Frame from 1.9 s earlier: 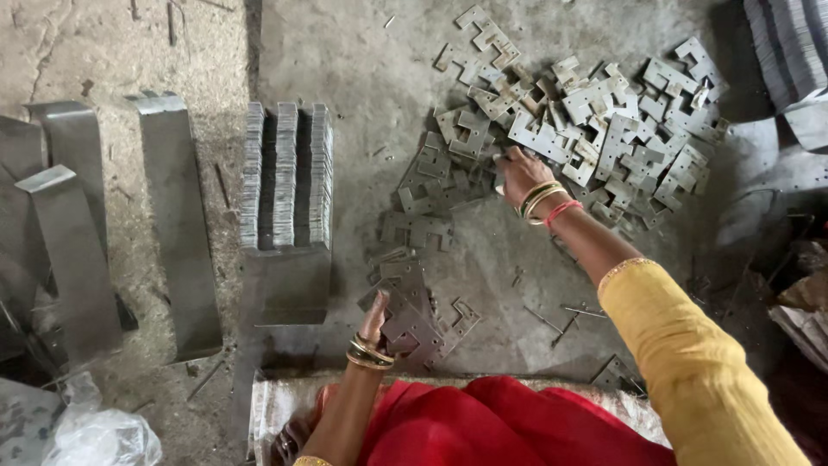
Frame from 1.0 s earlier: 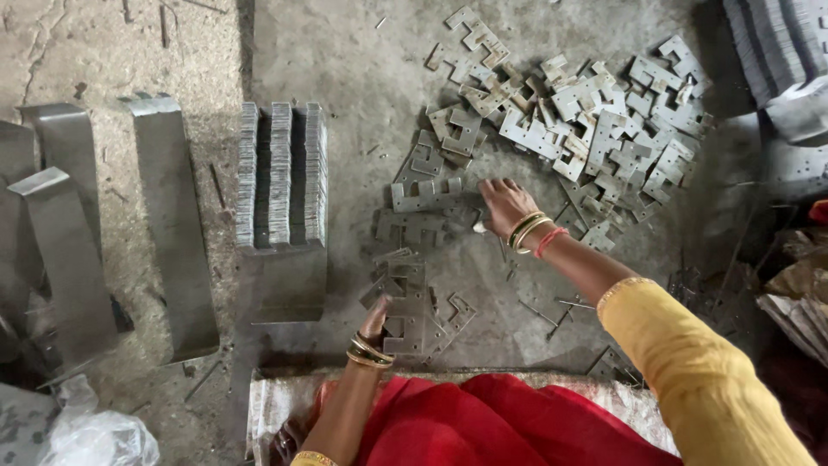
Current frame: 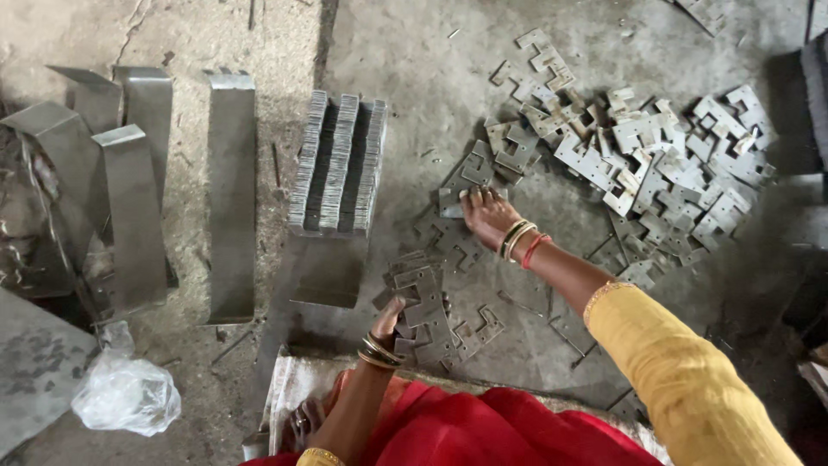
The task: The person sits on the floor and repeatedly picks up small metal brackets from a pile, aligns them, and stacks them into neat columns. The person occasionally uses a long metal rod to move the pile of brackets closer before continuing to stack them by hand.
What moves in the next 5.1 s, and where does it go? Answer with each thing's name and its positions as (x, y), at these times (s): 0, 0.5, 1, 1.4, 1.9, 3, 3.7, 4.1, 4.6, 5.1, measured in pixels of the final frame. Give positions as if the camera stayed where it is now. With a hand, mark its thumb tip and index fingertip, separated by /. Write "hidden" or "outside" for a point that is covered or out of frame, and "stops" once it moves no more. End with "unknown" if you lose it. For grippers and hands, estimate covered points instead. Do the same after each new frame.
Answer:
bunch of notched metal brackets: (420, 308) (403, 283) (398, 289) (426, 293) (427, 254) (434, 243) (448, 250) (444, 248) (320, 255) (329, 233)
small dark magnet: (514, 251) (461, 237) hidden hidden hidden hidden hidden hidden hidden hidden
notched metal bracket: (448, 242) (440, 227) hidden hidden hidden hidden hidden hidden hidden hidden
notched metal bracket: (475, 333) (475, 333) (475, 333) (477, 277) hidden hidden hidden hidden hidden hidden
left hand: (401, 293)/(419, 289) (386, 288)/(398, 278) (367, 289)/(399, 274) (405, 285)/(431, 275) (440, 274)/(438, 250) (388, 235)/(376, 215) (441, 278)/(419, 224) (419, 266)/(411, 223) (294, 274)/(273, 213) (313, 261)/(300, 200)
right hand: (475, 213)/(466, 190) (452, 255)/(456, 230) (475, 296)/(460, 261) (498, 285)/(496, 280) (467, 275)/(479, 223) (459, 268)/(472, 215) (469, 270)/(485, 221) (471, 262)/(475, 230) (355, 283)/(358, 239) (336, 257)/(381, 198)

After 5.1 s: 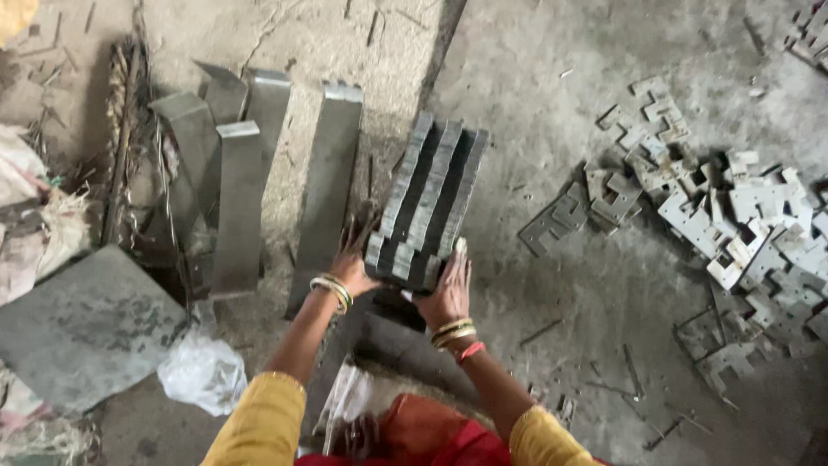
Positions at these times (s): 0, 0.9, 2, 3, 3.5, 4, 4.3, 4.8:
long bent metal rod: hidden hidden outside (717, 367) outside outside outside outside
pile of loose metal brackets: (731, 220) (731, 220) (731, 220) (731, 245) (703, 252) (703, 252) (722, 248) (697, 227)
left hand: (384, 284)/(384, 226) (417, 247)/(401, 221) (517, 297)/(494, 272) (518, 303)/(498, 269) (501, 298)/(489, 263) (512, 299)/(490, 266) (506, 295)/(487, 264) (507, 297)/(484, 262)
right hand: (408, 288)/(462, 240) (452, 255)/(482, 211) outside (639, 408)/(694, 400) outside (823, 315)/outside (825, 389)/outside outside

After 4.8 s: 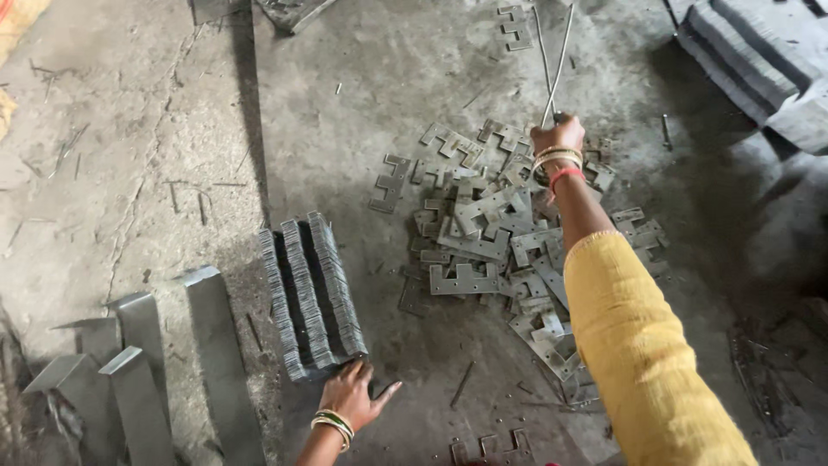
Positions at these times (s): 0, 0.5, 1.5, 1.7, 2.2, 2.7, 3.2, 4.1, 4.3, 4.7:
long bent metal rod: (551, 104) (522, 224) (507, 283) (539, 310) (625, 236) (600, 314) (633, 307) (694, 295) stops
pile of loose metal brackets: (505, 233) (514, 227) (517, 245) (534, 260) (538, 255) (532, 266) (522, 262) stops
small dark magnet: hidden hidden hidden hidden hidden hidden hidden hidden outside (758, 314)
left hand: (395, 387)/(365, 366) (388, 381)/(360, 358) (383, 385)/(356, 364) (388, 384)/(359, 360) (394, 381)/(364, 357) (402, 373)/(374, 350) (401, 365)/(372, 347) (397, 371)/(369, 350) (397, 374)/(370, 355) (396, 380)/(368, 356)
right hand: (537, 130)/(561, 119) (552, 285)/(557, 272) (574, 350)/(574, 327) (628, 409)/(628, 376) (632, 290)/(648, 267) (599, 395)/(615, 367) (656, 354)/(686, 333) (810, 337)/outside (804, 324)/(818, 308) (675, 247)/(679, 241)

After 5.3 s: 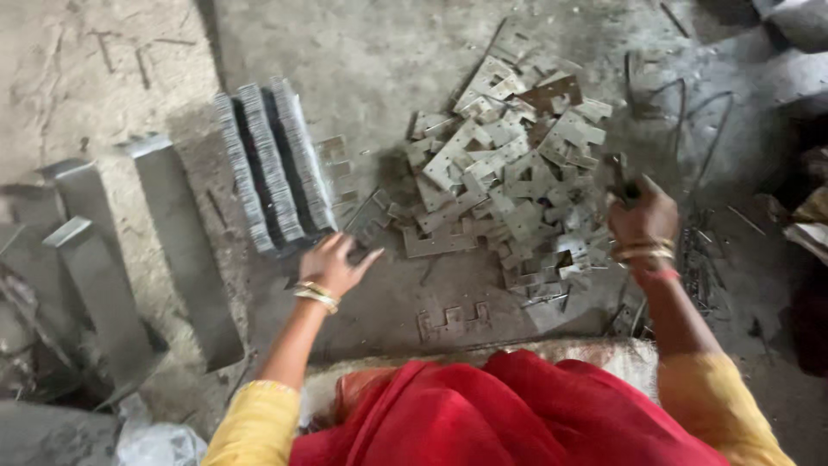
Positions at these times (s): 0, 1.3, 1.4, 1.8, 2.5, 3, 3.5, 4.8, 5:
bunch of notched metal brackets: hidden hidden hidden hidden (562, 241) (500, 239) (445, 269) stops
small dark magnet: (626, 192) (603, 258) (597, 254) (605, 248) hidden hidden (528, 213) hidden hidden
left hand: (377, 252)/(350, 238) (323, 161)/(303, 144) (338, 166)/(315, 156) (336, 162)/(309, 134) (483, 268)/(500, 260) (447, 248)/(441, 225) (414, 246)/(453, 250) (435, 255)/(448, 254) (438, 257)/(442, 250)
right hand: (614, 197)/(620, 195) (588, 262)/(590, 254) (587, 257)/(590, 252) (590, 252)/(596, 246) (572, 252)/(557, 224) (505, 263)/(500, 235) (524, 234)/(522, 206) (565, 225)/(572, 207) (565, 225)/(570, 197)

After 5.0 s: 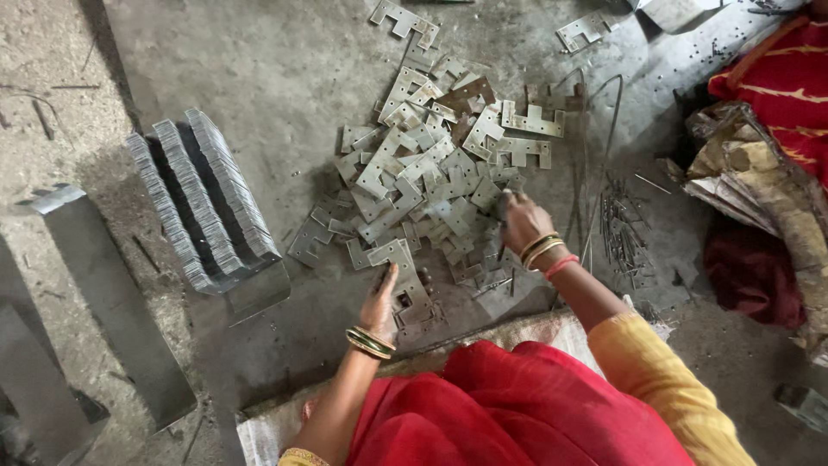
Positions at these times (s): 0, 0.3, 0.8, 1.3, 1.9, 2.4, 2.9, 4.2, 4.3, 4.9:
bunch of notched metal brackets: (406, 282) (403, 283) (396, 294) (394, 282) (397, 289) (394, 293) (392, 301) (401, 295) stops
small dark magnet: hidden hidden hidden hidden (431, 252) hidden hidden hidden (475, 194) hidden
left hand: (392, 268)/(397, 260) (392, 269)/(395, 263) (379, 278)/(389, 269) (373, 271)/(389, 266) (356, 275)/(391, 267) (384, 282)/(392, 278) (356, 274)/(398, 277) (393, 285)/(405, 288) (390, 283)/(405, 284) (374, 272)/(411, 280)
right hand: (509, 219)/(509, 192) (502, 222)/(496, 209) (469, 192)/(454, 169) (454, 231)/(469, 204) (421, 258)/(432, 235) (446, 238)/(463, 205) (470, 232)/(458, 206) (482, 185)/(487, 163) (478, 198)/(473, 183) (524, 239)/(569, 212)

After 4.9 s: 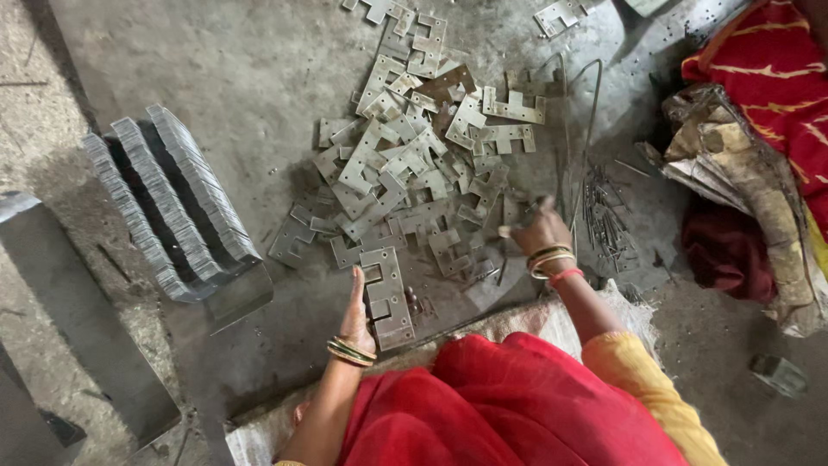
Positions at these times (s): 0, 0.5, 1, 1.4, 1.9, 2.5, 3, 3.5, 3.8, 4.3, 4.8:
bunch of notched metal brackets: (386, 298) (383, 302) (383, 301) (395, 296) (381, 301) (378, 302) (385, 302) (365, 301) (383, 303) (375, 300) (385, 302)
small dark magnet: hidden hidden hidden (487, 239) hidden hidden hidden hidden hidden hidden (451, 290)
notched metal bracket: (520, 210) (529, 209) (544, 192) (411, 284) hidden hidden hidden hidden hidden hidden hidden
left hand: (355, 271)/(393, 278) (358, 276)/(387, 281) (379, 290)/(384, 281) (378, 285)/(387, 279) (395, 297)/(391, 287) (383, 290)/(385, 287) (351, 277)/(385, 280) (336, 278)/(373, 277) (337, 281)/(377, 278) (371, 291)/(385, 283) (329, 282)/(370, 272)
right hand: (507, 232)/(551, 203) (537, 231)/(549, 211) (550, 205)/(566, 200) (486, 251)/(478, 234) (449, 259)/(469, 235) (482, 256)/(489, 234) (442, 305)/(421, 297) (438, 307)/(424, 305) (493, 252)/(492, 234) (531, 245)/(545, 239) (437, 302)/(440, 280)

